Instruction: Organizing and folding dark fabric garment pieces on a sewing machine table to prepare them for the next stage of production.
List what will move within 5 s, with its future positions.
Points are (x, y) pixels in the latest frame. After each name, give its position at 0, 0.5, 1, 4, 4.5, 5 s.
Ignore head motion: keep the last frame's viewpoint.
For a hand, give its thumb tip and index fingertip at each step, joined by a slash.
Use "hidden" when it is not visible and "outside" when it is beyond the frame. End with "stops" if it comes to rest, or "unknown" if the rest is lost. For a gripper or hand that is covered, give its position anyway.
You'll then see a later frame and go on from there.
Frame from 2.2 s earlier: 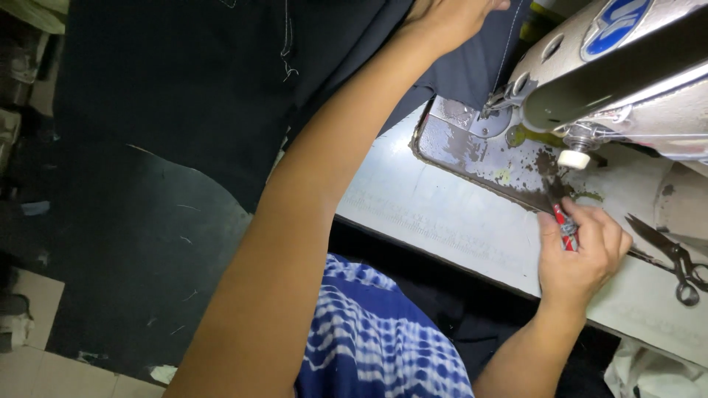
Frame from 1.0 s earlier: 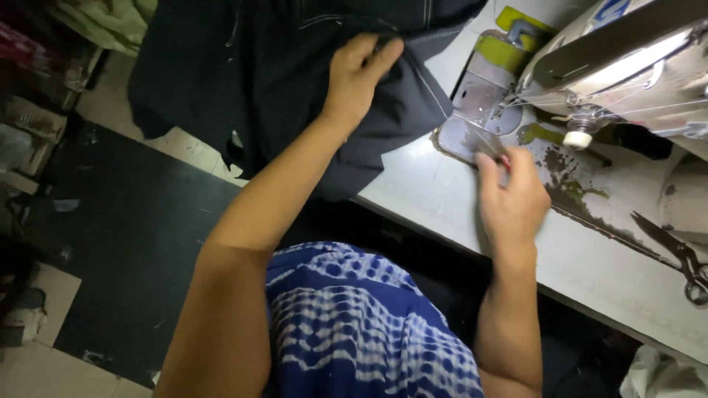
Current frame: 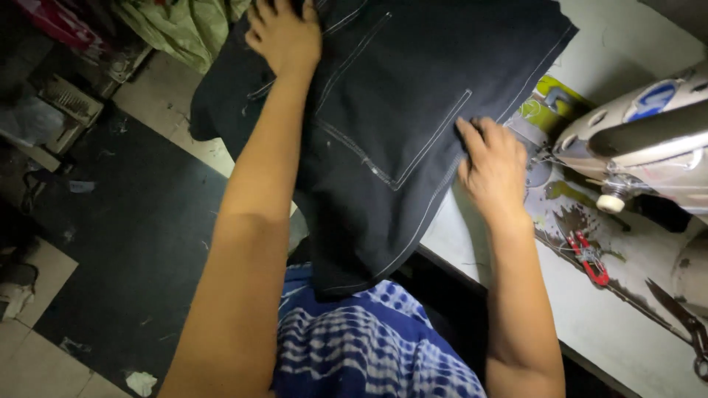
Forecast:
dark garment with white stitching: (376, 111) (362, 130) (373, 177) (433, 181) (402, 189) (406, 181)
left hand: (302, 3)/outside (339, 69)/(354, 41) (378, 149)/(373, 157) (519, 101)/(531, 69) (509, 133)/(509, 112) (515, 138)/(518, 107)
right hand: (472, 163)/(463, 122) (312, 278)/(314, 282) (455, 155)/(478, 125) (493, 239)/(529, 219) (457, 262)/(450, 245) (457, 261)/(462, 224)

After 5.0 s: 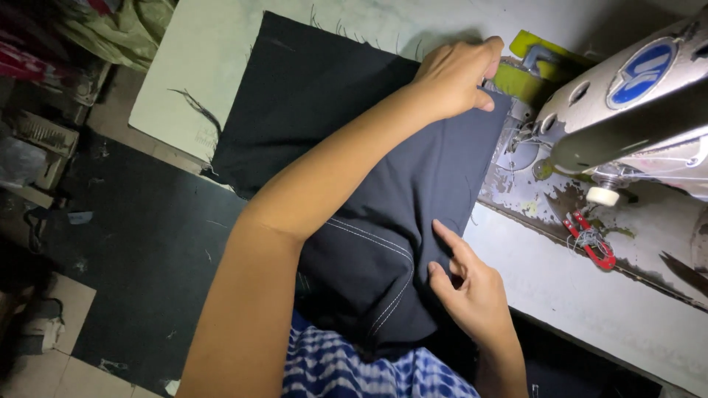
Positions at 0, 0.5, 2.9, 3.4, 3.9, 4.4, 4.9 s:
dark garment with white stitching: (371, 182) (366, 144) (384, 161) (390, 194) (376, 207) (375, 217) (367, 206)
left hand: (489, 110)/(486, 74) (494, 129)/(496, 112) (497, 189)/(513, 166) (366, 183)/(363, 144) (265, 177)/(263, 171) (345, 202)/(348, 179) (436, 207)/(443, 216)
right hand: (434, 269)/(436, 224) (439, 264)/(443, 221) (596, 304)/(582, 304) (419, 311)/(425, 327) (429, 310)/(427, 301) (461, 303)/(443, 293) (428, 315)/(413, 312)

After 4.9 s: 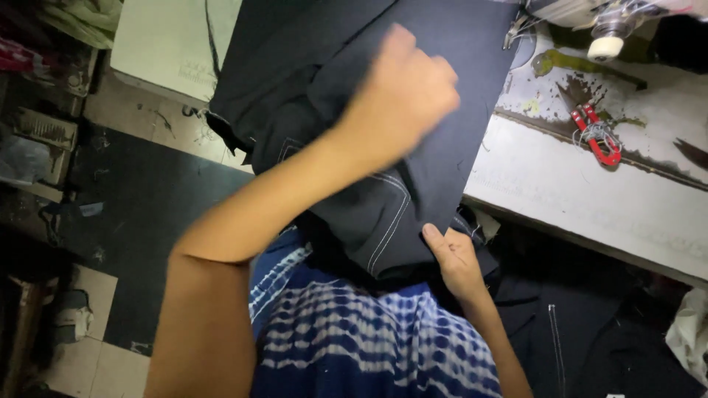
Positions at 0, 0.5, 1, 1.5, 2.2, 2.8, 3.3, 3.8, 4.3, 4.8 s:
dark garment with white stitching: (354, 116) (365, 80) (369, 107) (370, 117) (339, 131) (338, 90) (333, 96) (313, 85) (330, 102) (333, 108)
left hand: (423, 101)/(431, 109) (452, 135)/(480, 119) (474, 62)/(487, 55) (297, 116)/(255, 61) (197, 91)/(213, 58) (193, 5)/outside (311, 214)/(349, 160) (331, 161)/(348, 120) (380, 242)/(411, 214) (417, 212)/(436, 171)
right hand: (429, 227)/(414, 229) (453, 194)/(452, 223) (467, 163)/(457, 164) (382, 247)/(375, 210) (433, 259)/(416, 251) (427, 206)/(432, 183) (379, 245)/(379, 249) (426, 192)/(419, 167) (465, 85)/(455, 64) (448, 178)/(457, 153)

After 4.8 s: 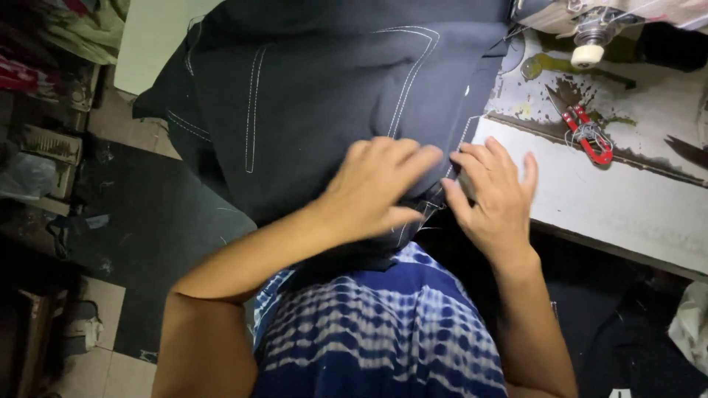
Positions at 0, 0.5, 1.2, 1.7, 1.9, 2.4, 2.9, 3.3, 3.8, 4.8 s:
dark garment with white stitching: (332, 116) (331, 112) (329, 113) (329, 121) (328, 119) (333, 92) (336, 102) (335, 101) (336, 72) (342, 91)
left hand: (417, 213)/(433, 174) (390, 277)/(390, 273) (432, 102)/(445, 106) (454, 131)/(453, 128) (451, 136)/(452, 130) (458, 126)/(483, 107) (438, 155)/(440, 154) (464, 148)/(450, 137) (458, 99)/(483, 88) (436, 120)/(426, 135)
right hand: (445, 180)/(453, 156) (425, 214)/(422, 215) (415, 226)/(398, 239) (428, 232)/(437, 208) (428, 235)/(429, 218) (432, 231)/(421, 234) (420, 230)/(409, 212) (425, 234)/(411, 221) (423, 227)/(416, 223) (435, 224)/(428, 218)

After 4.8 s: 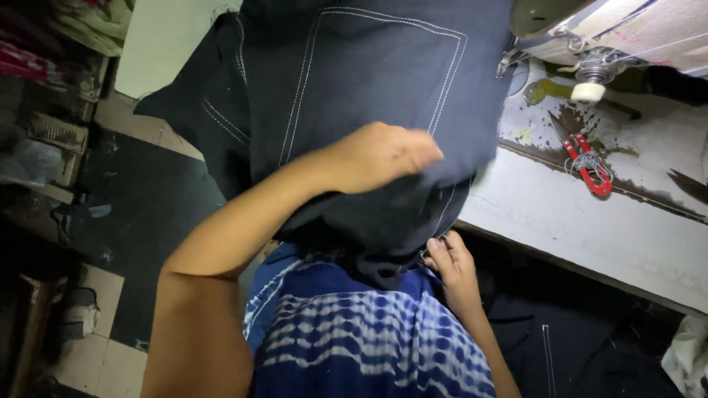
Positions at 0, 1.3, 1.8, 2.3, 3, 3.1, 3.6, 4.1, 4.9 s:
dark garment with white stitching: (343, 105) (339, 92) (362, 109) (331, 146) (326, 151) (340, 159) (345, 173) (348, 177) (336, 137)
left hand: (434, 146)/(425, 158) (456, 124)/(486, 122) (363, 94)/(376, 66) (335, 98)/(366, 81) (372, 271)/(393, 252) (385, 325)/(362, 301) (402, 248)/(406, 242) (403, 273)/(404, 266) (346, 237)/(350, 242)
right hand: (431, 242)/(425, 234) (444, 251)/(433, 238) (443, 248)/(436, 229) (415, 248)/(405, 240) (410, 261)/(409, 244) (410, 259)/(416, 246) (414, 262)/(412, 245) (415, 273)/(415, 267) (408, 262)/(399, 247)

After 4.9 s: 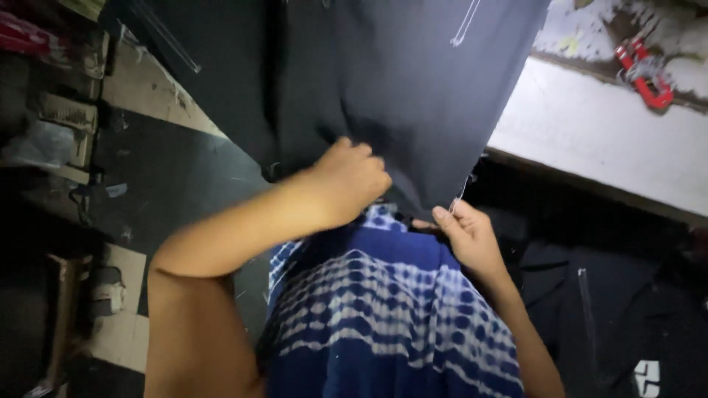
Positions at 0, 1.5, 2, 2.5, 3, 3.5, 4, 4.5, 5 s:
dark garment with white stitching: (354, 77) (327, 10) outside outside outside outside outside outside outside
left hand: (369, 187)/(374, 193) (495, 21)/(520, 10) outside (480, 18)/(500, 26) outside (490, 29)/(514, 15) (504, 1)/outside (452, 45)/(464, 37) (527, 19)/(490, 29)
right hand: (435, 211)/(425, 198) (422, 198)/(414, 212) (426, 175)/(411, 170) (434, 192)/(445, 152) (477, 137)/(483, 105) (477, 129)/(478, 99) (485, 89)/(485, 65) (542, 86)/(543, 59) (529, 91)/(507, 91)

